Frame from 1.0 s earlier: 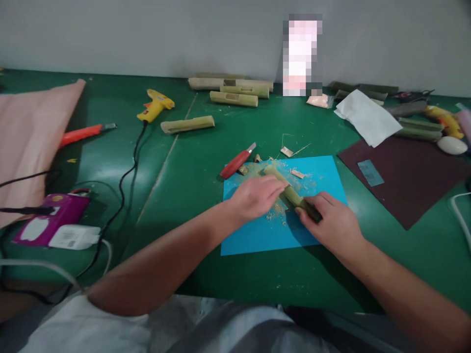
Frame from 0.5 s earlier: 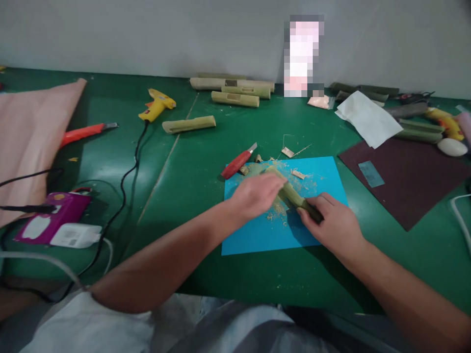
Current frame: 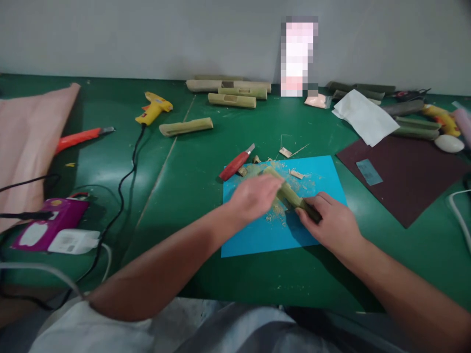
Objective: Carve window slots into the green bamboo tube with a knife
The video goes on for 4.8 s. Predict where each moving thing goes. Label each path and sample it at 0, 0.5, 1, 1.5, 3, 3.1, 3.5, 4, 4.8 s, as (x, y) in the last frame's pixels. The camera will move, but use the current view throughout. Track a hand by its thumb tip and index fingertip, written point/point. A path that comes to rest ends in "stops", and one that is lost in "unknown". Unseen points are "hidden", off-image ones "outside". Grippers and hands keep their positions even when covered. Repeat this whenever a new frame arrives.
left hand: (276, 183)/(280, 181) (277, 187)/(283, 184) (277, 185)/(283, 183) (272, 176)/(278, 174) (278, 184)/(281, 184) (279, 185)/(281, 186) (283, 188)/(284, 190) (285, 193)/(286, 194) (274, 178)/(279, 177)

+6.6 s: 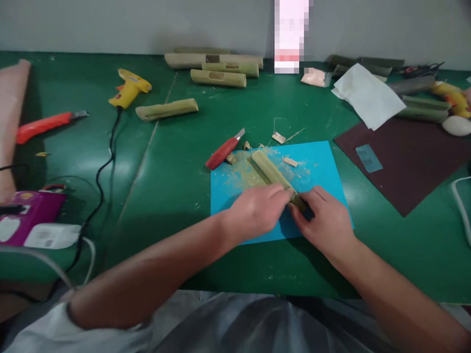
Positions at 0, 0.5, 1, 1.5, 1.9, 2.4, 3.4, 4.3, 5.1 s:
green bamboo tube: (279, 180) (280, 182) (284, 199) (284, 194) (281, 178) (280, 177) stops
blue paper sheet: (277, 194) (276, 196) (279, 210) stops
left hand: (281, 195)/(285, 190) (267, 173)/(273, 169) (275, 188)/(281, 180) (272, 182)/(278, 176) (273, 174)/(277, 171) unknown
right hand: (293, 202)/(298, 204) (314, 195)/(315, 178) (310, 222)/(324, 209) (299, 226)/(310, 230) (299, 203)/(306, 202) (297, 203)/(304, 202) (297, 205)/(304, 204) stops

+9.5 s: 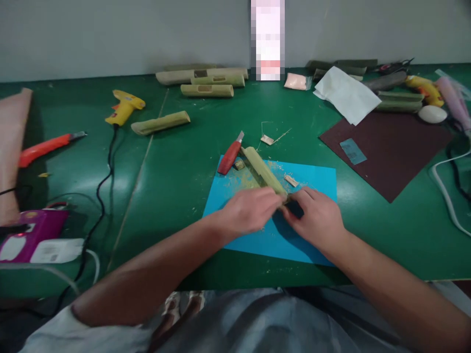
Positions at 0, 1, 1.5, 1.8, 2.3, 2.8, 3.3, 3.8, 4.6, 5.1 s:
left hand: (274, 192)/(279, 191) (271, 189)/(278, 188) (272, 189)/(277, 189) (269, 184)/(275, 184) (277, 198)/(281, 197) (278, 202)/(284, 201) (279, 201)/(283, 201) (279, 201)/(283, 201) (271, 187)/(278, 182) (272, 183)/(279, 180)

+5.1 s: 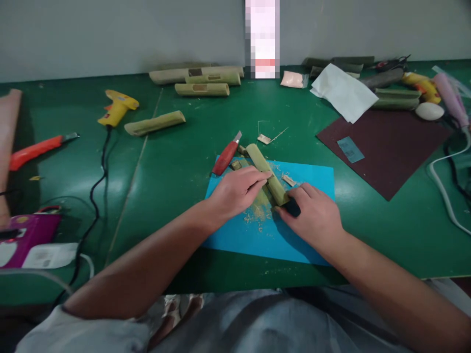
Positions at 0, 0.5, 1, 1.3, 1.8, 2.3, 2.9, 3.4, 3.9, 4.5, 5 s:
left hand: (268, 185)/(275, 181) (272, 195)/(282, 191) (263, 181)/(271, 176) (267, 187)/(275, 182) (265, 183)/(272, 178) (262, 179)/(268, 175) (267, 188)/(275, 184) (262, 177)/(265, 174) (260, 178)/(268, 179) (253, 173)/(258, 170) (266, 190)/(272, 186)

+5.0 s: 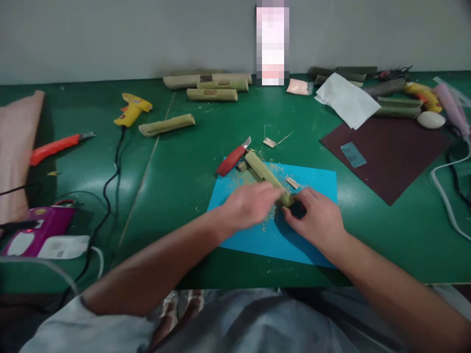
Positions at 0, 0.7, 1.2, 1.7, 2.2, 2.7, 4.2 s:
left hand: (270, 189)/(277, 186) (260, 174)/(265, 172) (262, 178)/(268, 174) (276, 200)/(282, 197) (268, 183)/(276, 181) (270, 190)/(277, 186) (275, 194)/(280, 192)

